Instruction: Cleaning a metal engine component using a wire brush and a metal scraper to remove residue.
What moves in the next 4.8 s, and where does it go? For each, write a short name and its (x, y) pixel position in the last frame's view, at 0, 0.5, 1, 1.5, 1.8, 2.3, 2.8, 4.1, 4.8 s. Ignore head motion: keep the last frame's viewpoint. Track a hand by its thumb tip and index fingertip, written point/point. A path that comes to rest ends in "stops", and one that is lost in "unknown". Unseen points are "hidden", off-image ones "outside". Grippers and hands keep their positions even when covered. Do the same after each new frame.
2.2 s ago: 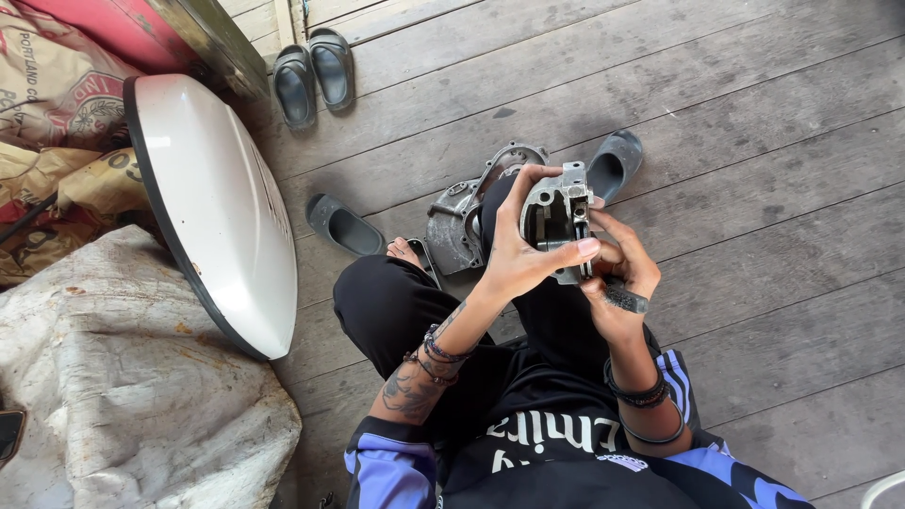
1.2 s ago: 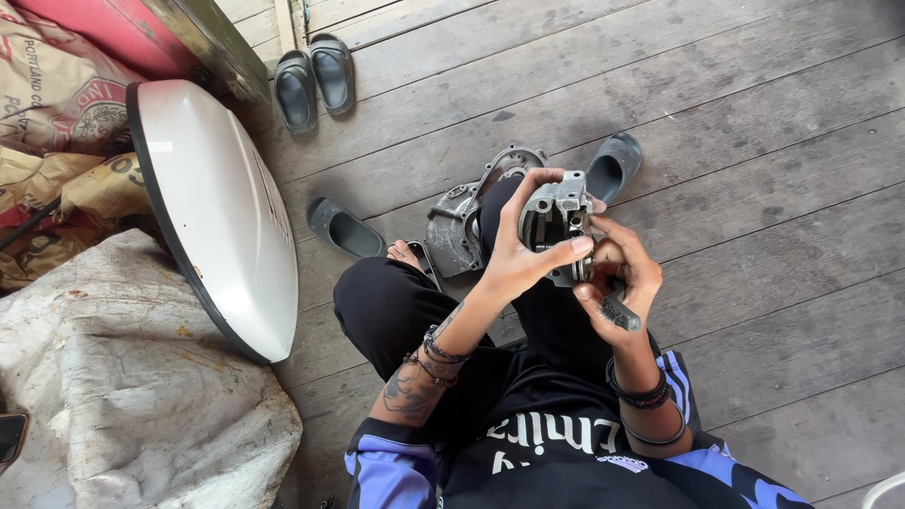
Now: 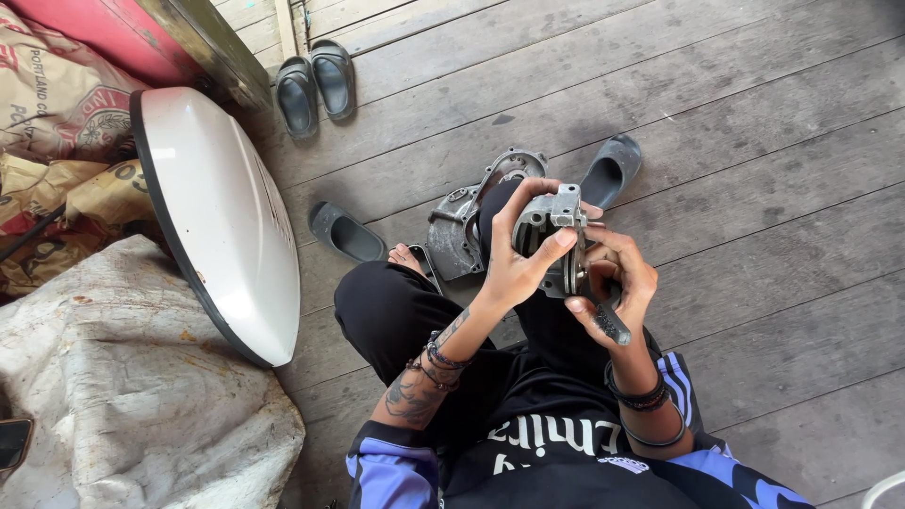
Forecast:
long grey-handled wire brush: (608, 314) (604, 301) (600, 309) (597, 311) (599, 310) (593, 315) (592, 317) (584, 315) (581, 313)
right hand: (567, 299)/(586, 235) (559, 296)/(584, 236) (563, 301)/(580, 236) (557, 295)/(580, 237) (562, 298)/(577, 235) (558, 300)/(595, 224) (555, 301)/(586, 227) (544, 295)/(569, 243) (544, 294)/(566, 242)

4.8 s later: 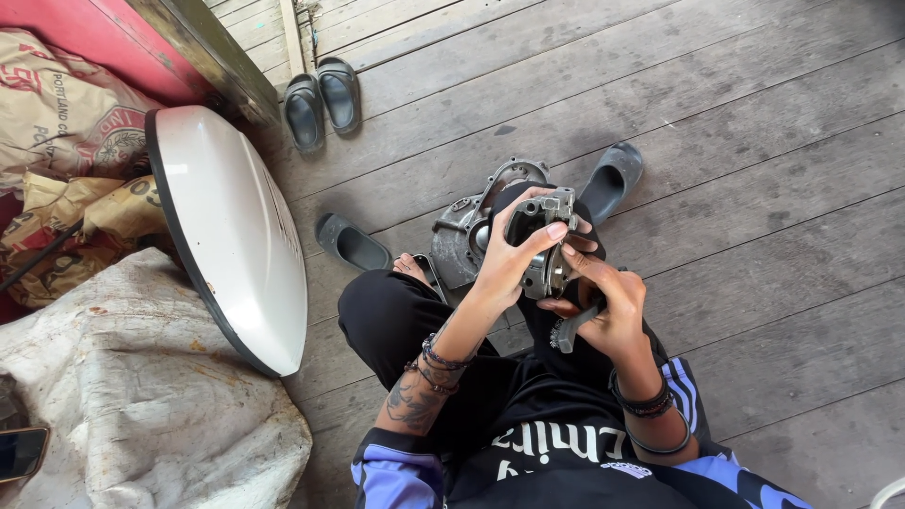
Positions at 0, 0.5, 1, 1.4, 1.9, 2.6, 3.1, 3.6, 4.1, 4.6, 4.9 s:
grey metal engine component with round plate: (546, 242) (544, 241) (544, 242) (544, 242) (544, 240) (542, 241) (535, 244) (519, 248) (519, 242) (518, 249) (523, 255)
long grey-handled wire brush: (581, 317) (580, 316) (579, 318) (580, 318) (578, 313) (575, 318) (570, 334) (580, 304) (586, 297) (598, 283) (640, 299)
left hand: (576, 234)/(578, 202) (581, 229)/(571, 197) (586, 232)/(575, 198) (581, 234)/(574, 199) (574, 228)/(566, 193) (575, 232)/(572, 198) (535, 213)/(559, 192) (485, 208)/(535, 191) (488, 200)/(533, 191) (488, 202)/(532, 199) (496, 210)/(544, 206)
right hand: (544, 298)/(564, 246) (540, 297)/(564, 246) (536, 299)/(562, 248) (537, 299)/(565, 248) (534, 298)/(562, 245) (535, 297)/(564, 247) (530, 317)/(565, 248) (553, 316)/(580, 240) (596, 303)/(597, 261) (606, 285)/(602, 276) (655, 293)/(643, 289)

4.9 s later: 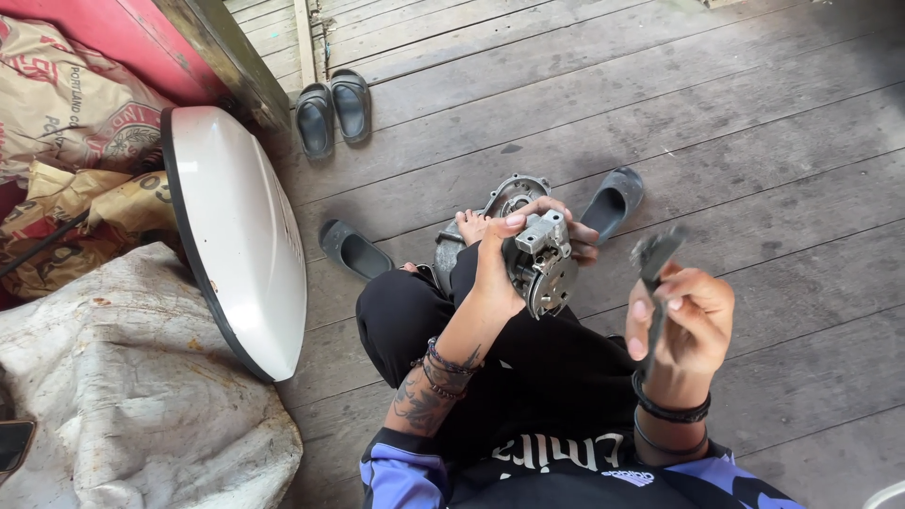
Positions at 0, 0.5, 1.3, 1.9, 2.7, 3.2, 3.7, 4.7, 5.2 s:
grey metal engine component with round plate: (543, 262) (527, 235) (536, 249) (540, 247) (537, 250) (536, 243) (540, 243) (535, 250) (535, 254)
long grey-handled wire brush: (658, 308) (660, 260) (635, 282) (660, 283) (642, 282) (638, 286) (628, 278) (624, 283) (643, 292)
left hand: (520, 217)/(566, 216) (489, 192)/(535, 190) (509, 188)/(558, 202) (512, 188)/(543, 205) (519, 194)/(547, 203) (511, 194)/(533, 204) (522, 191)/(543, 201) (519, 203)/(541, 211) (516, 198)/(545, 205)
right hand: (671, 304)/(661, 299) (654, 242)/(638, 221) (629, 284)/(607, 274) (634, 276)/(633, 272) (621, 281)/(617, 276) (614, 279)/(613, 277) (615, 273)/(609, 267) (604, 279)/(603, 276) (641, 291)/(631, 285)

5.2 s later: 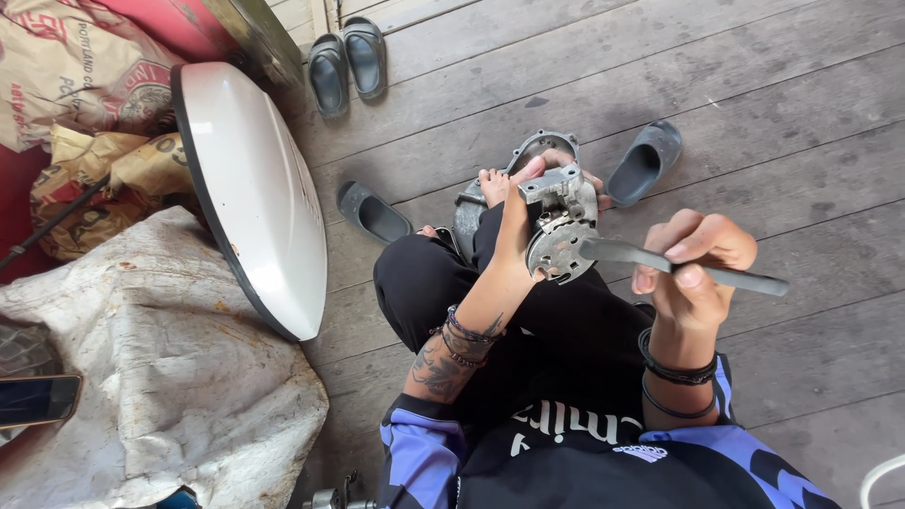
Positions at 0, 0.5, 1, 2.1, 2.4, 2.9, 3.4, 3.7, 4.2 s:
grey metal engine component with round plate: (561, 222) (558, 219) (559, 222) (543, 212) stops
long grey-handled wire brush: (683, 267) (647, 266) (654, 259) (692, 248) (658, 254) (659, 249) (645, 272) (667, 270) (668, 271)
left hand: (542, 160)/(574, 167) (538, 166)/(564, 171) (533, 172)/(554, 175) (518, 144)/(555, 161) (528, 147)/(565, 159) (531, 148)/(564, 157) (530, 142)/(565, 160) (530, 141)/(567, 160) (521, 141)/(551, 162)
right hand: (680, 266)/(669, 259) (630, 263)/(625, 257) (642, 254)/(635, 252) (689, 243)/(667, 232) (640, 255)/(631, 244) (643, 245)/(628, 239) (618, 267)/(606, 261) (640, 257)/(626, 260) (638, 261)/(631, 256)

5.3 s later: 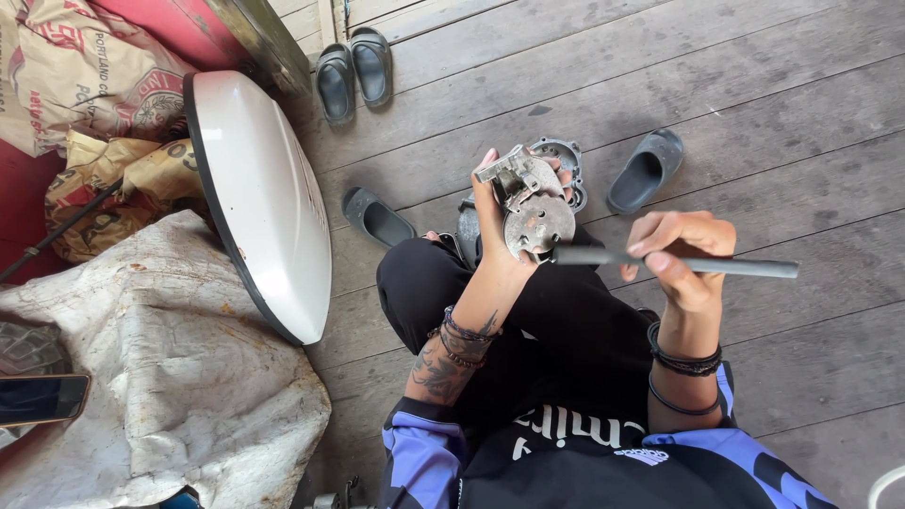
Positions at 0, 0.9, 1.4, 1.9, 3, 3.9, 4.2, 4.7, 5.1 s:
grey metal engine component with round plate: (530, 205) (541, 209) (548, 213) (553, 213) (566, 212) (576, 216) (578, 216) (584, 219) (573, 216)
long grey-handled wire brush: (676, 263) (654, 242) (686, 238) (649, 249) (708, 211) (661, 182) (671, 180) (692, 169) (671, 181)
left hand: (497, 152)/(539, 157) (508, 154)/(538, 158) (521, 155)/(551, 160) (527, 155)/(555, 163) (537, 153)/(566, 163) (544, 151)/(576, 158) (544, 150)/(577, 157) (546, 159)/(579, 163) (547, 158)/(583, 162)
right hand: (653, 250)/(637, 259) (642, 234)/(630, 232) (671, 228)/(662, 227) (638, 242)/(624, 237) (695, 225)/(662, 226) (625, 230)/(607, 236) (632, 229)/(613, 233) (657, 209)/(631, 214) (638, 226)/(615, 229)

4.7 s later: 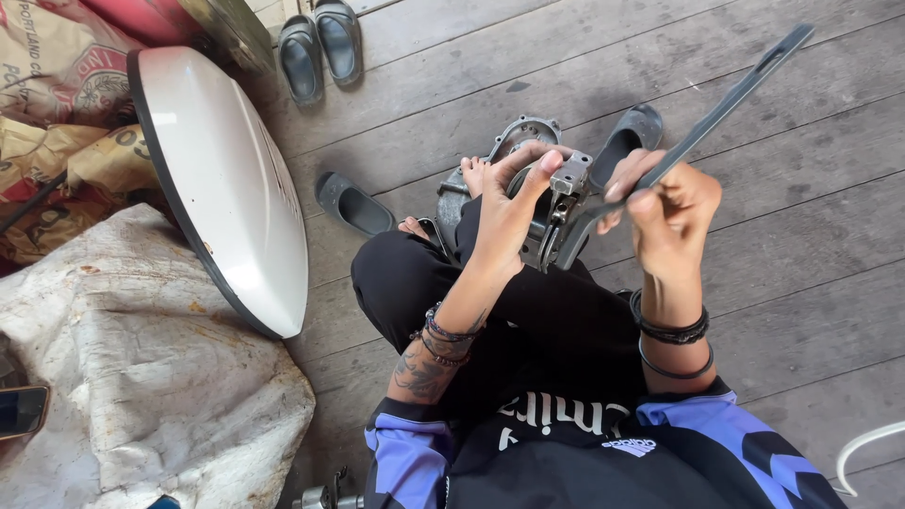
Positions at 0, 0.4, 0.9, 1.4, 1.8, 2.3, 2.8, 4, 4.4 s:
grey metal engine component with round plate: (564, 208) (552, 206) (561, 211) (556, 215) (550, 211) (548, 221) (538, 218) stops
long grey-handled wire brush: (676, 153) (654, 166) (669, 162) (669, 170) (683, 159) (666, 203) (681, 198) (666, 197) (686, 193)
left hand: (523, 144)/(557, 148) (524, 144)/(562, 147) (529, 149)/(567, 150) (528, 154)/(568, 154) (530, 167)/(569, 164) (529, 177)/(568, 171) (514, 167)/(557, 172) (519, 165)/(556, 170) (519, 162)/(555, 169)
right hand: (640, 196)/(613, 200) (620, 215)/(596, 217) (635, 206)/(608, 209) (628, 215)/(601, 215) (652, 192)/(622, 196) (633, 227)/(612, 225) (654, 211)/(629, 211) (650, 213)/(621, 216) (656, 213)/(633, 214)

